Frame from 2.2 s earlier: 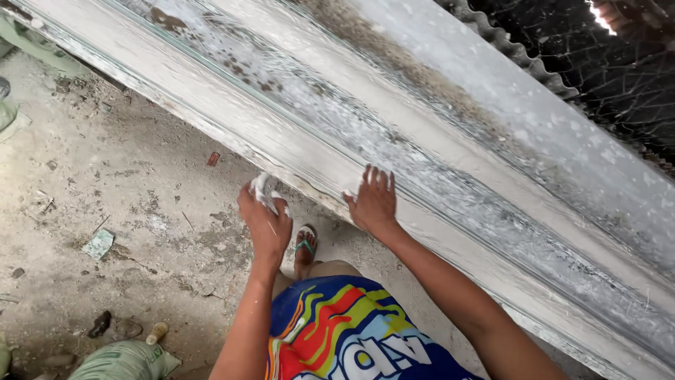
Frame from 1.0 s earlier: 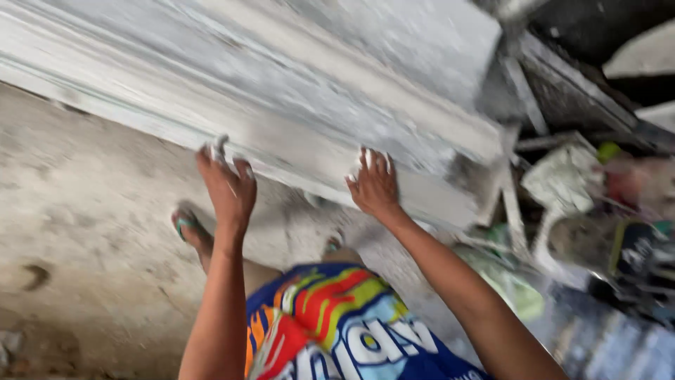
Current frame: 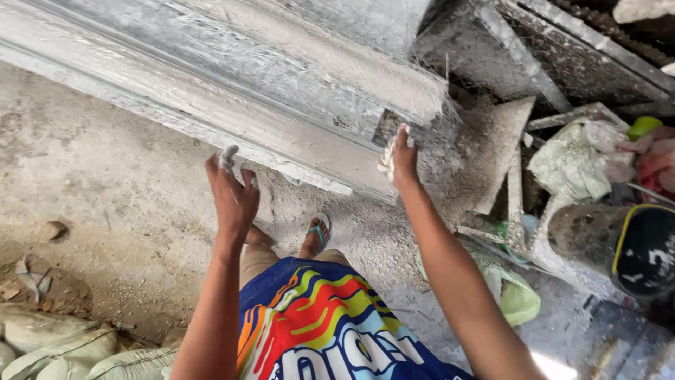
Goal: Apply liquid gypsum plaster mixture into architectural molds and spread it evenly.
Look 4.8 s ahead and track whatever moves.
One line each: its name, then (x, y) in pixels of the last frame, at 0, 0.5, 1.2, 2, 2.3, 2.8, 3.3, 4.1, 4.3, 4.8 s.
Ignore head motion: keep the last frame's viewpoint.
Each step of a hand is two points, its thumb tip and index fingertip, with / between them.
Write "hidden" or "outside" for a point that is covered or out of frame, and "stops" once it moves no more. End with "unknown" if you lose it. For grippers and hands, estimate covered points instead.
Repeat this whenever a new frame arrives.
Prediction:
plaster-soaked white fiber strands: (322, 51) (322, 51) (322, 51) (322, 51) (322, 51) (322, 51) (322, 51) (322, 51) (322, 51) outside
left hand: (245, 171)/(234, 148) (189, 174)/(170, 153) (23, 167)/outside outside outside outside outside outside outside outside
right hand: (401, 126)/(396, 142) (352, 177)/(346, 145) (125, 74)/(74, 21) outside outside outside outside outside outside outside

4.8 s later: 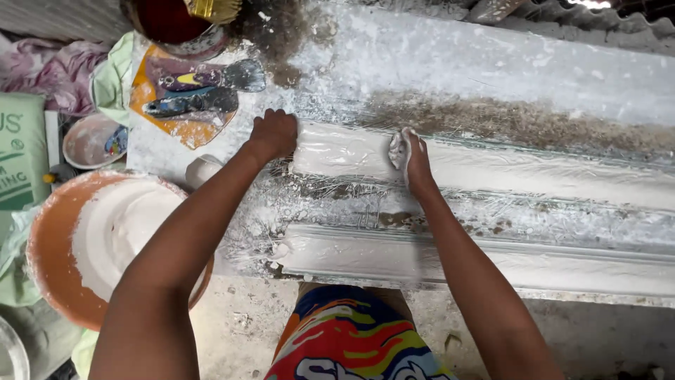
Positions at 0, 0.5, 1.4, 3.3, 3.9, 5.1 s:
plaster-soaked white fiber strands: (475, 169) (463, 174) (475, 182) (506, 177) (540, 156) (503, 171)
left hand: (288, 136)/(288, 127) (295, 152)/(301, 147) (368, 149)/(401, 144) (656, 148)/(654, 156) outside (608, 174)/(615, 165)
right hand: (410, 128)/(401, 143) (346, 161)/(349, 148) (410, 186)/(432, 168) (643, 211)/(672, 195) outside outside

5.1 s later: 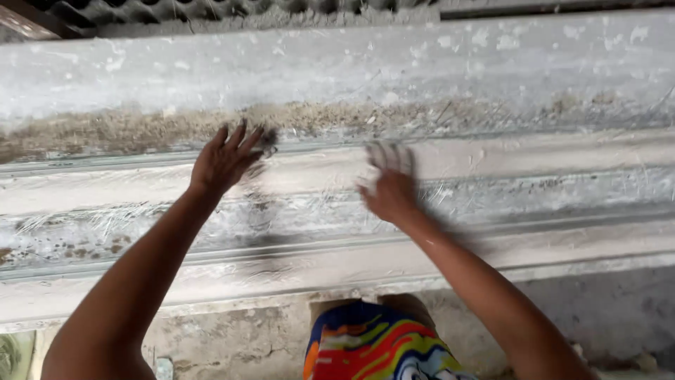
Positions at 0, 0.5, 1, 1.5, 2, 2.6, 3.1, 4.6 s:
plaster-soaked white fiber strands: (316, 171) (308, 176) (342, 169) (343, 177) (352, 169) (476, 168) (499, 190) (611, 200)
left hand: (246, 169)/(266, 155) (250, 158)/(272, 145) (318, 154)/(343, 144) (335, 149)/(353, 137) (302, 157)/(325, 146) (456, 151)/(480, 137) (577, 170)/(583, 155) (605, 175)/(623, 163)
right hand: (363, 179)/(379, 153) (342, 171)/(366, 147) (375, 166)/(407, 143) (363, 164)/(394, 143) (399, 161)/(425, 148) (513, 172)/(541, 145) (571, 183)/(604, 157) outside

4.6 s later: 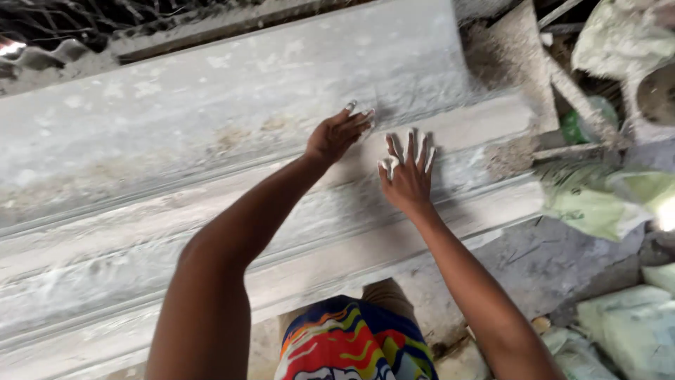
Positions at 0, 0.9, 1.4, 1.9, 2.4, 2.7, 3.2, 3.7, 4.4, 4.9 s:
plaster-soaked white fiber strands: (343, 169) (334, 201) (370, 203) (372, 205) (398, 190) (377, 198) (346, 188) (334, 187) (296, 214) (285, 241)
left hand: (355, 142)/(368, 126) (281, 200)/(294, 181) (343, 190)/(363, 176) (450, 160)/(468, 142) (513, 169)/(503, 156) (443, 192)/(429, 195) (443, 200)/(425, 192) (506, 173)/(489, 142) (474, 137)/(465, 136) (445, 144)/(439, 140)
right hand: (381, 166)/(390, 135) (371, 193)/(374, 168) (425, 189)/(428, 171) (501, 168)/(517, 142) (525, 137)/(532, 117) (434, 183)/(428, 160) (484, 150)/(485, 130) (483, 113)/(481, 111) (478, 103)/(465, 104) (455, 140)/(440, 124)

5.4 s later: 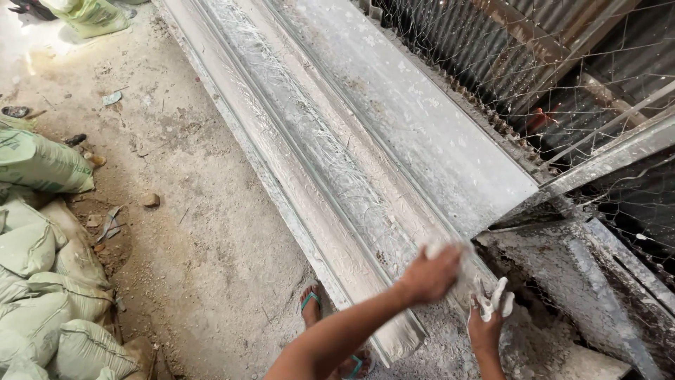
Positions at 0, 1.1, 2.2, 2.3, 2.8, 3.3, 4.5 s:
plaster-soaked white fiber strands: (359, 169) (371, 163) (385, 203) (386, 209) (387, 212) (396, 215) (388, 202)
left hand: (451, 268)/(459, 247) (474, 299)/(483, 271) (464, 347)/(472, 337) (464, 345)/(474, 335) (462, 329)/(470, 333) (447, 314)/(443, 318) (433, 294)/(425, 284)
right hand: (473, 297)/(495, 281) (487, 289)/(516, 269) (489, 320)/(497, 313) (492, 323)/(499, 315) (491, 328)/(496, 320) (488, 342)/(494, 320) (445, 281)/(444, 249)

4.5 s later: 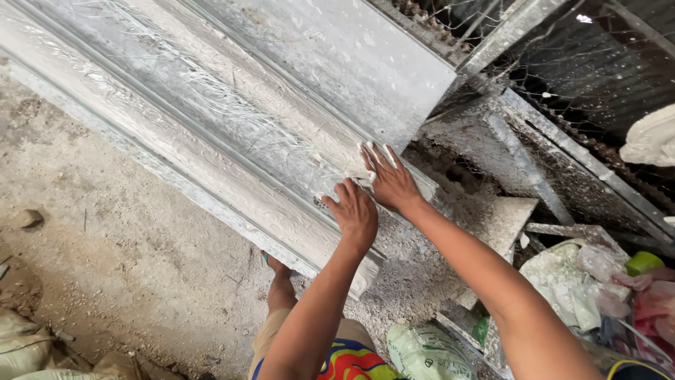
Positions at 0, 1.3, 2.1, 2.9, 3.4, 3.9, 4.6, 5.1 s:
plaster-soaked white fiber strands: (285, 111) (245, 94) (246, 88) (244, 81) (232, 64) (218, 56) (209, 42) (197, 36)
left hand: (363, 199)/(352, 191) (287, 157)/(288, 157) (313, 184)/(308, 164) (301, 173)/(301, 151) (293, 155)/(296, 138) (293, 150)/(286, 130) (275, 124)/(279, 121) (281, 132)/(273, 118)
right hand: (371, 180)/(363, 148) (351, 190)/(368, 164) (323, 154)/(317, 122) (321, 157)/(327, 118) (310, 134)/(315, 98) (306, 125)/(294, 91) (289, 116)/(297, 86) (294, 103)/(275, 74)

